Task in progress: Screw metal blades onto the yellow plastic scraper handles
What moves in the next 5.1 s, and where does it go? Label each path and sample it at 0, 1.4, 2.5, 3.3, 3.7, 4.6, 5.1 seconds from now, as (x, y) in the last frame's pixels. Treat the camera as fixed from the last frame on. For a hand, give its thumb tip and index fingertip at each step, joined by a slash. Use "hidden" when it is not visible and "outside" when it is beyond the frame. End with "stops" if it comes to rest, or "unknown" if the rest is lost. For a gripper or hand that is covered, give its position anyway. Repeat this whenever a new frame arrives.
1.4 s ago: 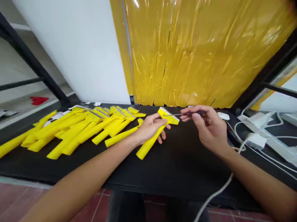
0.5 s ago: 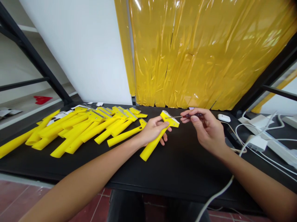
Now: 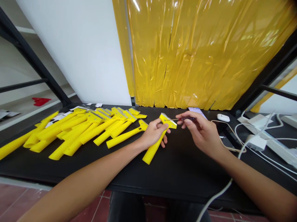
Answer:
small screwdriver: (180, 119) (162, 112) (156, 103) (153, 107) (152, 109) (154, 113) (158, 114)
yellow plastic scraper handle: (158, 139) (153, 138) (147, 134) (143, 136) (140, 135) (142, 132) (143, 134)
metal scraper blade: (169, 118) (160, 117) (159, 117) (161, 122) (160, 124) (164, 128) (165, 130)
left hand: (171, 125)/(169, 125) (162, 122)/(158, 120) (158, 121)/(155, 119) (159, 133)/(151, 127) (157, 135)/(150, 124) (155, 133)/(156, 130) (155, 134)/(157, 129)
right hand: (184, 122)/(180, 117) (171, 96)/(167, 106) (157, 86)/(156, 98) (153, 92)/(152, 100) (150, 96)/(148, 103) (150, 106)/(148, 108) (158, 102)/(154, 105)

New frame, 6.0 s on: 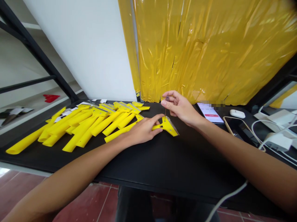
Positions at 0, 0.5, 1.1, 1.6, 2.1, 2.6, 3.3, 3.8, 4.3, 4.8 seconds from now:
metal scraper blade: (173, 126) (173, 126) (172, 126) (173, 126) (170, 122) (169, 121) stops
right hand: (162, 101)/(163, 98) (162, 101)/(169, 98) (163, 97)/(160, 101) (163, 99)/(166, 99) (172, 93)/(170, 101) (169, 98)/(169, 106) (169, 99)/(163, 102) (169, 100)/(169, 108) (168, 99)/(167, 98) (166, 101)/(167, 102)

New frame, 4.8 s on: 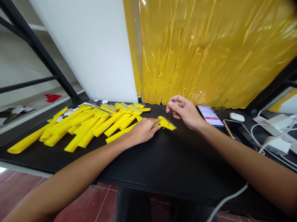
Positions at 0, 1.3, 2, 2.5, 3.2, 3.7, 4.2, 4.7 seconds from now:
small screwdriver: (170, 113) (171, 114) (170, 112) (174, 111) (197, 123) hidden hidden hidden
yellow plastic scraper handle: (149, 127) (149, 127) (150, 127) (150, 128) (149, 124) (148, 118) (151, 123) (150, 124)
metal scraper blade: (169, 122) (170, 122) (170, 123) (169, 123) (177, 113) (190, 119) stops
small yellow clamp plate: hidden hidden hidden hidden hidden hidden (167, 121) (174, 112)
left hand: (161, 127)/(162, 121) (161, 127)/(162, 121) (161, 126)/(162, 121) (161, 127)/(162, 119) (160, 125)/(160, 111) (159, 118)/(159, 117) (159, 124)/(166, 122) (155, 124)/(161, 118)
right hand: (168, 103)/(169, 104) (170, 100)/(171, 101) (172, 96)/(164, 100) (177, 92)/(170, 97) (172, 110)/(176, 116) (175, 103)/(174, 108) (165, 133)/(161, 111) (173, 122)/(170, 104)

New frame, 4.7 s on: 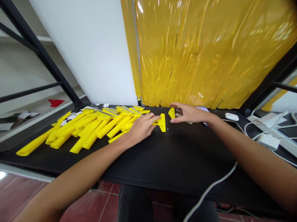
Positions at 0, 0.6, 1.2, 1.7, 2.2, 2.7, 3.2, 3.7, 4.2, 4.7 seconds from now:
small screwdriver: hidden hidden hidden hidden (182, 104) (169, 110) (167, 111) (165, 115) (168, 117) (166, 112)
yellow plastic scraper handle: (149, 125) (147, 120) (159, 122) (182, 123) (186, 128) stops
small yellow clamp plate: (172, 113) (184, 115) stops
yellow scraper with metal blade: (126, 133) (126, 133) (126, 133) (130, 131) (134, 130) (145, 133) (145, 132) (145, 133) (145, 134) (145, 131)
left hand: (154, 125)/(160, 119) (155, 120)/(158, 115) (156, 112)/(153, 110) (143, 124)/(145, 119) (147, 126)/(150, 120) (160, 126)/(160, 116) (158, 125)/(158, 115) (160, 128)/(160, 118) (162, 131)/(163, 120) (159, 126)/(158, 115)
right hand: (172, 122)/(168, 106) (181, 120)/(178, 107) (159, 131)/(163, 130) (176, 121)/(183, 123) (175, 95)/(172, 100) (170, 101)/(168, 107) (168, 102)/(166, 107) (164, 112)/(160, 106) (169, 110)/(166, 112) (168, 102)/(167, 105)

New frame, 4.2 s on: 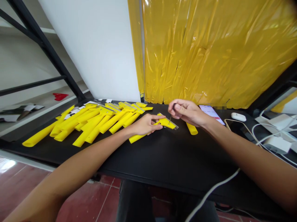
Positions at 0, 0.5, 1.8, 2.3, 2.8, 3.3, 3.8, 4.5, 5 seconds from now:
small screwdriver: (172, 113) (171, 109) (175, 110) (179, 114) (183, 114) (181, 116) (181, 115) (178, 111) (174, 114)
yellow scraper with metal blade: (148, 130) (147, 127) (150, 130) (154, 131) (152, 131) (151, 128) (150, 126) (149, 125) (147, 128)
left hand: (165, 128)/(166, 117) (162, 123)/(161, 111) (166, 120)/(161, 124) (169, 121)/(164, 125) (167, 121)/(162, 126) (167, 122)/(161, 130) (167, 124)/(164, 130) (164, 124)/(163, 126) (165, 124)/(163, 130)
right hand: (174, 106)/(170, 108) (173, 98)/(172, 101) (175, 103)/(172, 105) (183, 111)/(177, 110) (184, 111)/(183, 107) (184, 117)/(183, 112) (183, 114)/(184, 110) (185, 105)/(181, 103) (179, 113)/(175, 111)

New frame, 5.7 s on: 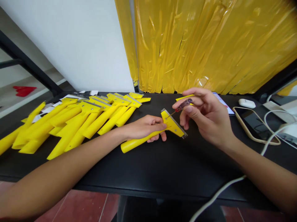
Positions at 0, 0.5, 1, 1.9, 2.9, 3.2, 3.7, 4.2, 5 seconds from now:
small screwdriver: (179, 109) (179, 111) (181, 109) (182, 108) (184, 113) (181, 110) stops
right hand: (185, 108)/(181, 97) (182, 107)/(175, 108) (189, 102)/(186, 103) (193, 101)/(184, 103) (185, 108)/(185, 110) (187, 106)/(190, 101) (186, 107)/(181, 102) (188, 106)/(185, 92) (190, 105)/(180, 102)

